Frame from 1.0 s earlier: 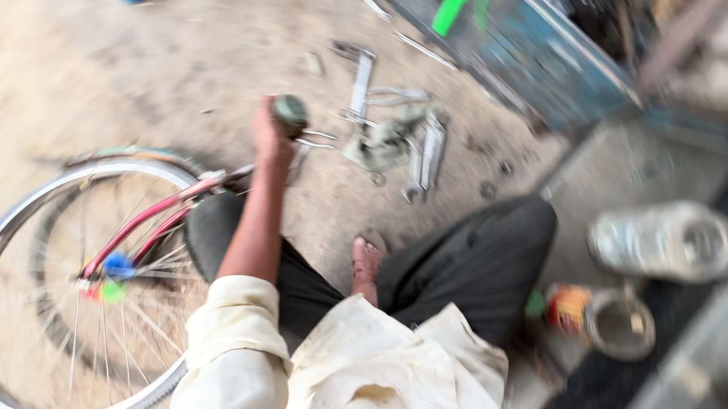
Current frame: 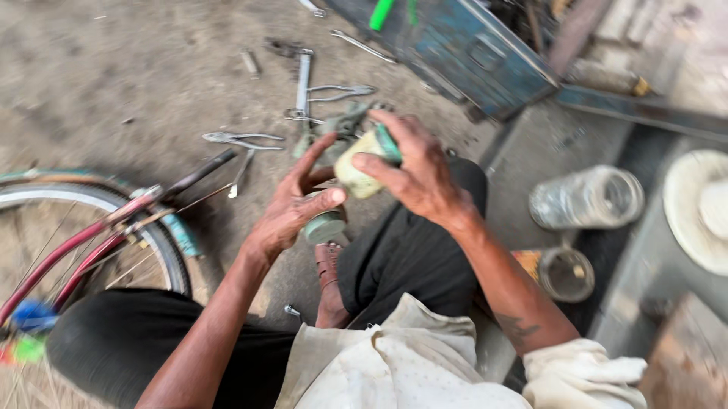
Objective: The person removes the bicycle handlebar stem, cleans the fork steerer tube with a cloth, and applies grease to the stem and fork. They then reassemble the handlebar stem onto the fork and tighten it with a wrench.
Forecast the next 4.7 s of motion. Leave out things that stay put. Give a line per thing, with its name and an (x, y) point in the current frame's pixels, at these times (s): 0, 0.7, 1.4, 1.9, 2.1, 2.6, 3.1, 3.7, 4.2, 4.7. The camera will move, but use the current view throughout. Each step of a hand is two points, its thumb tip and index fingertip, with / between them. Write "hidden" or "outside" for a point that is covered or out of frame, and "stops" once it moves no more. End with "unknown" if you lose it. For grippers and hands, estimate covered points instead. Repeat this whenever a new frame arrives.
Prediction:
small jar with dark green lid: (325, 225) (393, 200) (362, 168) (343, 148) (335, 140) (340, 160) (332, 169) (345, 164) (368, 171) (371, 161)
tall pale yellow jar with teal lid: (366, 162) (661, 311) outside stops
open yellow plastic container: hidden hidden hidden outside outside (663, 283) (665, 283) (674, 288) stops
small cream jar with teal lid: hidden hidden hidden hidden hidden (677, 282) (678, 284) (702, 290) outside (698, 359)
left hand: (336, 195)/(327, 137) (361, 158)/(372, 151) (387, 90)/(395, 95) (350, 91)/(359, 92) (284, 110)/(298, 107) (286, 127)/(297, 125) (287, 139)/(298, 134) (297, 132)/(310, 124) (321, 135)/(329, 133) (322, 128)/(333, 127)
right hand: (360, 162)/(369, 116) (594, 313)/(662, 296) unknown

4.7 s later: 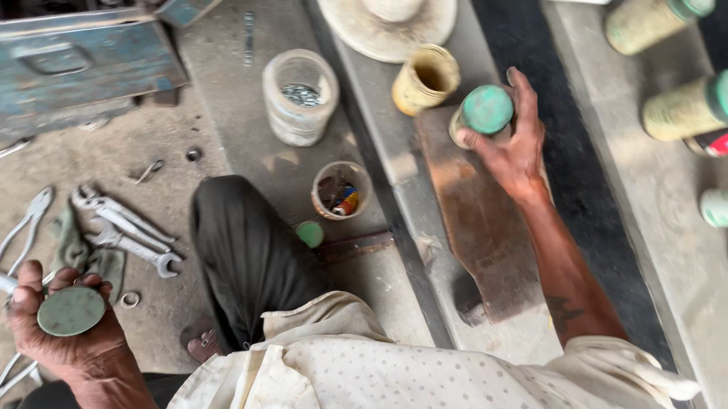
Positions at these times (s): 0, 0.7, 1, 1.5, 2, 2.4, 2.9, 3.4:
small jar with dark green lid: (71, 311) outside outside outside (80, 401) (92, 354) (154, 326) (157, 324)
small cream jar with teal lid: (482, 116) outside (80, 333) (149, 289) (133, 325) (116, 365) stops
left hand: (26, 302)/(41, 279) outside outside outside (88, 388)/(116, 355) outside/(85, 396) outside (373, 374)/(355, 387)
right hand: (452, 137)/(510, 70) (18, 388)/outside (99, 332)/(50, 297) (165, 284)/(117, 262) (123, 368)/(93, 346) (133, 324)/(90, 308) (164, 306)/(124, 307) outside

